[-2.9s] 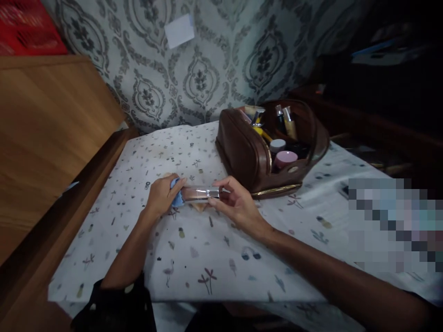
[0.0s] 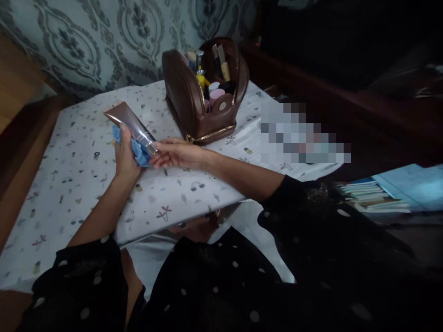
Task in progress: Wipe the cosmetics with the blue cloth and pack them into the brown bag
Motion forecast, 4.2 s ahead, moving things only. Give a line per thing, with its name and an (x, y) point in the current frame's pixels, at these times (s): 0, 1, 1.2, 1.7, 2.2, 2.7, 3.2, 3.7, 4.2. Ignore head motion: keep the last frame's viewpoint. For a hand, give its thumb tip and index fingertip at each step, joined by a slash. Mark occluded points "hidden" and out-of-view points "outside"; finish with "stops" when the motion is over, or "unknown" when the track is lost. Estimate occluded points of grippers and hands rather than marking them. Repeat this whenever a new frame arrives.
blue cloth: (136, 151) (137, 155) (138, 157) (137, 158) (145, 151) (152, 151) (159, 150) (161, 152) (163, 154)
shiny rose-gold tube: (132, 126) (127, 127) (131, 127) (128, 121) (143, 114) (150, 99) (211, 21) (201, 55) (198, 55)
left hand: (119, 122)/(134, 139) (138, 128)/(141, 131) (140, 130)/(140, 126) (139, 130)/(142, 126) (146, 116)/(151, 115) unknown
right hand: (147, 142)/(151, 153) (149, 146)/(157, 150) (151, 149)/(157, 150) (152, 144)/(156, 149) (159, 122)/(155, 141) (151, 125)/(157, 127) (204, 50)/(212, 48) (200, 62)/(205, 65) (197, 69)/(198, 71)

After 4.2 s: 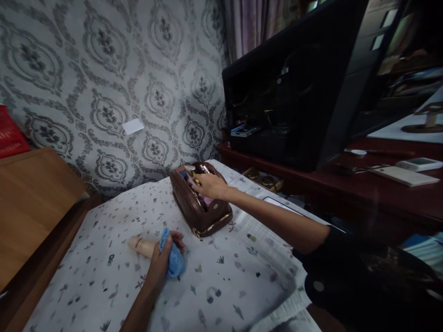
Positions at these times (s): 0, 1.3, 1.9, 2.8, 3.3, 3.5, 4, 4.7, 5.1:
blue cloth: (173, 257) (174, 258) (131, 243) (174, 203) (176, 213) (159, 225) (147, 243) (139, 258) (134, 260)
beige cosmetic tube: (143, 246) (143, 246) (143, 246) (143, 246) (143, 246) (143, 246) (154, 258) (149, 254) (148, 256)
left hand: (171, 234)/(180, 236) (174, 235)/(182, 238) (125, 225)/(135, 227) (173, 185)/(174, 182) (173, 193)/(175, 192) (154, 206)/(157, 205) (151, 238)/(150, 239) (139, 232)/(144, 240) (136, 234)/(144, 238)
right hand: (193, 185)/(194, 183) (188, 186)/(191, 181) (166, 245)/(167, 249) (219, 170)/(213, 160) (220, 168)/(210, 169) (212, 186)/(203, 185) (159, 265)/(159, 250) (169, 258)/(159, 246) (157, 259)/(156, 257)

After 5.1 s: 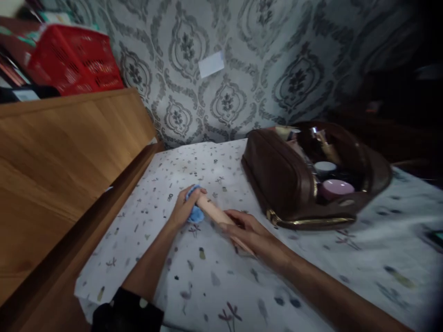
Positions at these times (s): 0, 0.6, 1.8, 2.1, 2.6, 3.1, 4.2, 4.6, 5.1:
blue cloth: (195, 210) (193, 214) (191, 213) (192, 214) (201, 223) (195, 205) (203, 199) (198, 202) (193, 201)
beige cosmetic tube: (220, 219) (217, 218) (219, 230) (221, 237) (227, 241) (222, 231) (228, 237) (222, 241) (223, 242)
left hand: (202, 188)/(206, 194) (199, 187)/(204, 198) (198, 191)/(204, 193) (199, 191)/(206, 197) (208, 193)/(213, 204) (183, 178)/(198, 185) (204, 193)/(205, 198) (203, 194)/(199, 209) (198, 192)/(193, 204)
right hand: (223, 223)/(217, 219) (228, 231)/(219, 210) (217, 225)/(215, 226) (216, 227)/(213, 225) (217, 220)/(222, 241) (213, 229)/(220, 229) (218, 222)/(221, 237) (211, 240)/(216, 236) (215, 231)/(213, 232)

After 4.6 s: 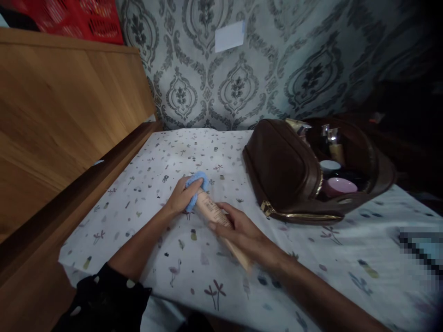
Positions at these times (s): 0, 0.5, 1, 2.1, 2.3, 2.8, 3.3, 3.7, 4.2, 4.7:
blue cloth: (197, 184) (191, 184) (187, 183) (209, 199) (209, 201) (215, 201) (191, 192) (212, 185) (198, 194) (192, 191)
beige cosmetic tube: (221, 224) (221, 225) (219, 227) (210, 227) (211, 228) (225, 209) (215, 197) (216, 201) (215, 197) (212, 199)
left hand: (203, 178)/(196, 192) (198, 175)/(189, 187) (193, 172)/(186, 185) (224, 191)/(222, 207) (224, 187)/(221, 207) (233, 226)/(234, 205) (203, 208)/(201, 198) (220, 194)/(215, 178) (205, 208)/(199, 197) (204, 192)/(195, 195)
right hand: (207, 222)/(211, 219) (213, 214)/(208, 215) (214, 212)/(205, 214) (227, 196)/(223, 188) (227, 196)/(221, 189) (240, 187)/(240, 190) (237, 191)/(234, 184) (229, 195)/(229, 193) (231, 190)/(231, 195) (232, 188)/(234, 203)

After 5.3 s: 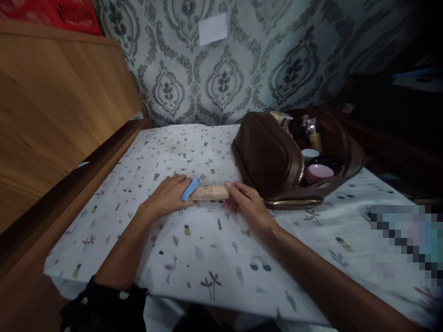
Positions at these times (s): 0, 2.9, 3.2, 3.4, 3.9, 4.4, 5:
beige cosmetic tube: (206, 193) (226, 193) (209, 190) (212, 189) (211, 185) (214, 187) (211, 190)
right hand: (222, 181)/(224, 194) (224, 182)/(240, 189) (225, 182)/(237, 189) (230, 180)/(224, 174) (230, 179)/(224, 171) (239, 174)/(227, 175) (228, 179)/(230, 189)

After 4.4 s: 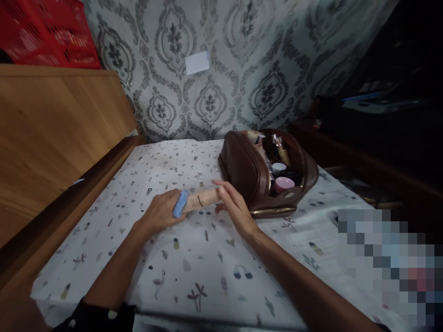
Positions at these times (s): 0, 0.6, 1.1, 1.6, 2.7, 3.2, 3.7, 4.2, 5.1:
blue cloth: (181, 203) (182, 204) (195, 206) (180, 200) (186, 204) (177, 204) (177, 186) (284, 107) (229, 139)
beige cosmetic tube: (199, 199) (198, 202) (206, 203) (194, 202) (201, 206) (194, 203) (205, 192) (344, 134) (279, 149)
left hand: (184, 210)/(181, 204) (182, 209)/(182, 199) (197, 211)/(199, 198) (191, 209)/(180, 201) (194, 214)/(188, 206) (188, 214)/(178, 213) (190, 199)/(190, 187) (297, 115)/(286, 112) (240, 141)/(233, 140)
right hand: (217, 188)/(210, 188) (209, 192)/(214, 200) (213, 189)/(209, 203) (205, 195)/(210, 205) (207, 193)/(214, 206) (205, 197)/(208, 199) (227, 191)/(233, 192) (402, 145)/(392, 148) (282, 168)/(285, 160)

